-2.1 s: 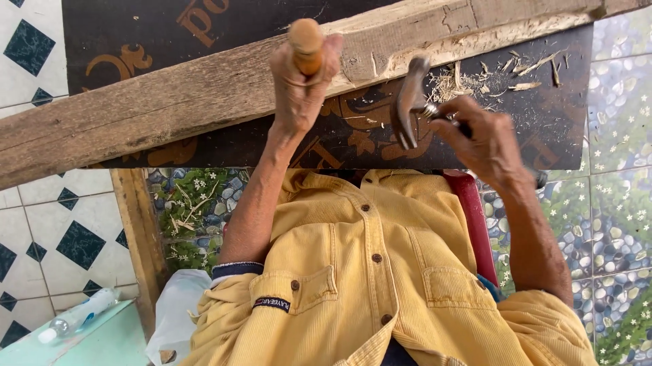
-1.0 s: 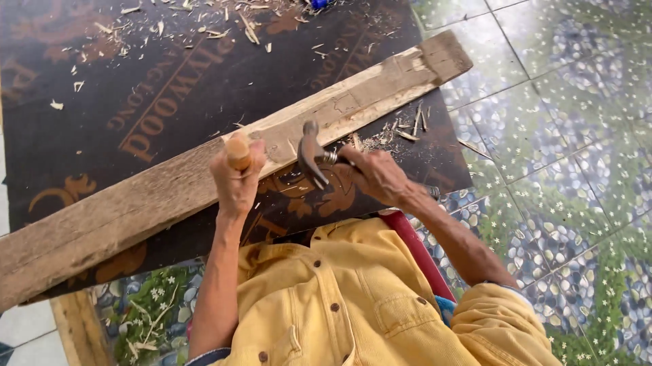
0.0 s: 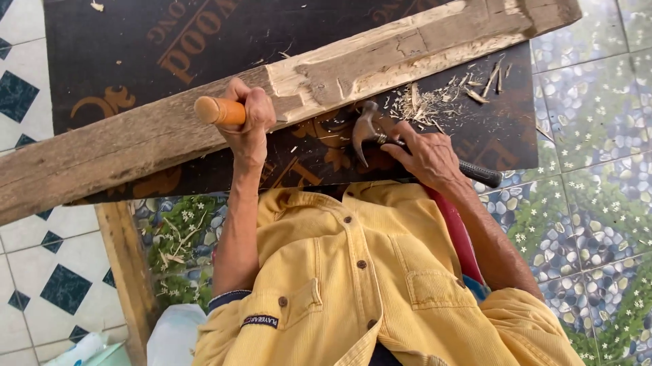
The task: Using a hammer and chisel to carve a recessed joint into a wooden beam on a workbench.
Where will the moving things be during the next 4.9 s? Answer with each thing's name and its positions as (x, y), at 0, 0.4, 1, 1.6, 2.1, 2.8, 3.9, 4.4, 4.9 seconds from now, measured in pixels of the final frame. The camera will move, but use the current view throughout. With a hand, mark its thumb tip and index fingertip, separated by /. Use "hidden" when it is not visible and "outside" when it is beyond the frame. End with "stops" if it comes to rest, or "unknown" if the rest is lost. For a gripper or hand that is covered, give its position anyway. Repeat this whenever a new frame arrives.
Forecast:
wooden-handled chisel: (240, 114) (209, 112) (231, 102) (292, 89) (297, 88) (262, 92) (223, 92) (251, 86) (267, 74)
claw hammer with black grip: (413, 147) (414, 148) (412, 151) (487, 79) (544, 32) (401, 83) (404, 156) stops
left hand: (264, 96)/(253, 113) (198, 94)/(207, 101) (254, 91)/(244, 95) (320, 79)/(311, 81) (321, 84)/(316, 79) (291, 83)/(286, 86) (235, 68)/(241, 71) (280, 70)/(268, 73) (302, 70)/(284, 53)
right hand: (385, 149)/(395, 137) (385, 148)/(398, 135) (384, 149)/(396, 138) (493, 90)/(481, 110) (493, 2)/outside (390, 88)/(396, 93) (378, 154)/(389, 144) stops

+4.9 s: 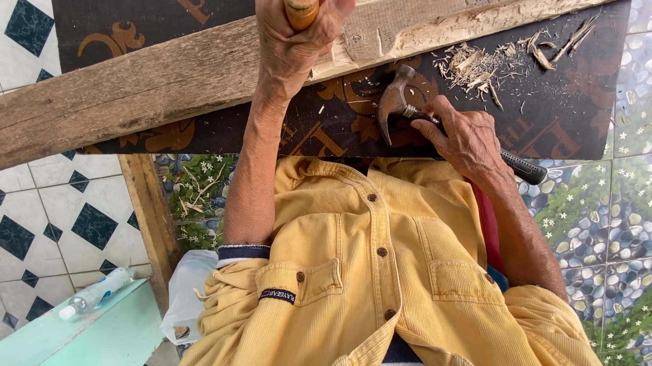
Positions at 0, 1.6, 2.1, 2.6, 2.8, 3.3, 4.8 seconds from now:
wooden-handled chisel: (303, 20) (332, 14) (330, 29) (339, 27) (334, 33) (334, 25) (226, 68)
claw hammer with black grip: (446, 130) (445, 128) (637, 33) (440, 23) outside (484, 11) (461, 135)
left hand: (345, 18)/outside (365, 8)/(328, 33) (373, 12)/(350, 23) (382, 15)/outside (375, 16)/(351, 28) (369, 14)/(350, 12) (186, 46)/(210, 70)
right hand: (417, 126)/(433, 114) (417, 124)/(432, 111) (554, 22)/(539, 12) (428, 39)/(438, 40) outside/(484, 5) (442, 21)/(433, 39) (431, 128)/(448, 122)

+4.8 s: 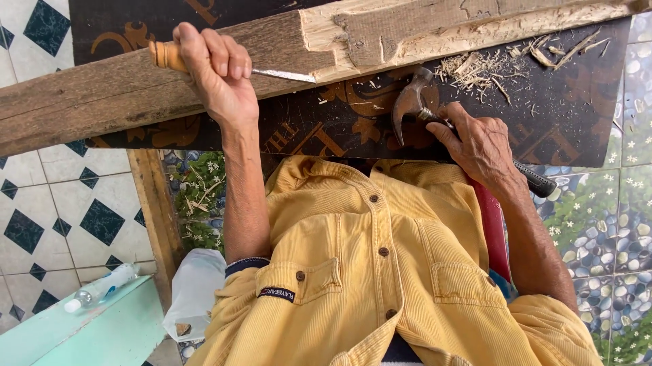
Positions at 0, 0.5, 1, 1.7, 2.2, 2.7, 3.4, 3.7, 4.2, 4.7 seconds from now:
wooden-handled chisel: (229, 65) (221, 67) (239, 68) (277, 132) (291, 141) stops
left hand: (192, 44)/(214, 67) (187, 42)/(183, 39) (273, 48)/(262, 45) (312, 125)/(315, 80) (319, 134)/(319, 86) (323, 138)/(321, 88) (322, 138)/(320, 86) (322, 139)/(321, 88) (323, 138)/(321, 87) (329, 134)/(323, 90)

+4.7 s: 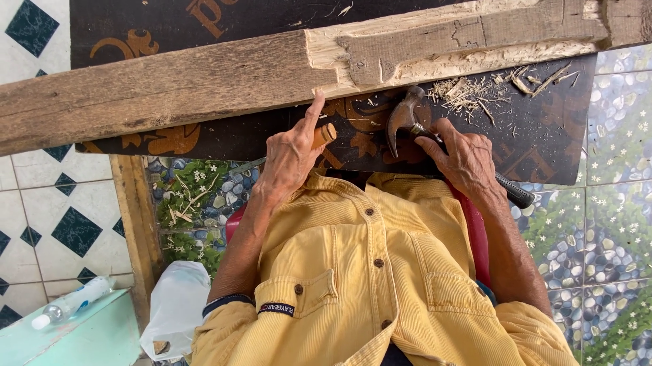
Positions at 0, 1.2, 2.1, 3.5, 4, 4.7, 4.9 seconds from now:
wooden-handled chisel: (286, 150) (278, 26) (287, 25) (263, 37) (267, 39) stops
left hand: (326, 144)/(324, 101) (284, 9)/outside (292, 6)/outside (287, 10)/(281, 31) (291, 15)/(290, 26) (293, 17)/(289, 26) (294, 20)/(292, 23)

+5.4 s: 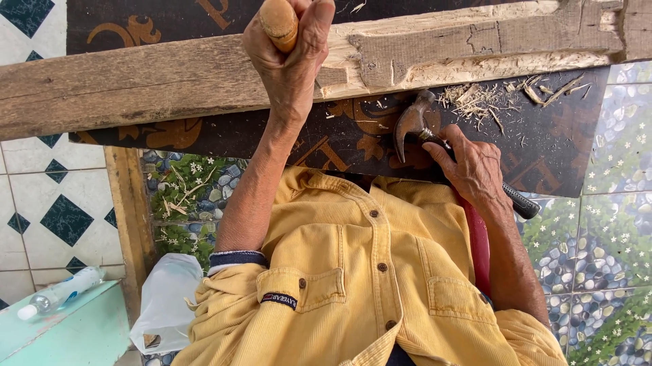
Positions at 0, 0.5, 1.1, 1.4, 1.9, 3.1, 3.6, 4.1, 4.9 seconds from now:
wooden-handled chisel: (291, 49) (284, 46) (289, 41) (316, 47) (330, 41) (331, 35) (330, 30) (335, 34) (252, 44)
claw hammer with black grip: (454, 151) (454, 151) (454, 151) (467, 153) (538, 6) hidden hidden (418, 3) (441, 162)
left hand: (329, 16)/(316, 39) (313, 24)/(308, 24) (315, 17)/(304, 21) (356, 31)/(341, 45) (369, 18)/(344, 51) (370, 12)/(346, 41) (370, 20)/(347, 32) (376, 15)/(359, 33) (239, 4)/(251, 45)
right hand: (428, 147)/(444, 144) (428, 146)/(443, 144) (429, 146)/(443, 144) (439, 151)/(445, 141) (517, 6)/(508, 9) unknown

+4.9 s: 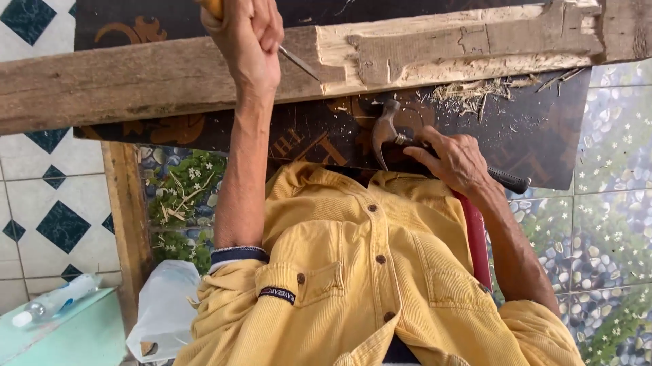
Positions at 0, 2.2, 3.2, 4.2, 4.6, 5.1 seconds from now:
wooden-handled chisel: (255, 30) (332, 9) (272, 29) (286, 33) (296, 13) (324, 8)
claw hammer with black grip: (436, 151) outside (436, 151) (433, 150) (446, 151) outside
left hand: outside/(253, 33) outside/(352, 12) outside/(268, 18) outside/(264, 4) (324, 0)/(323, 10) outside/(343, 12)
right hand: (409, 151)/(422, 143) outside (408, 150)/(418, 142) (406, 150)/(419, 142) (413, 150)/(424, 142) (546, 12)/(497, 38)

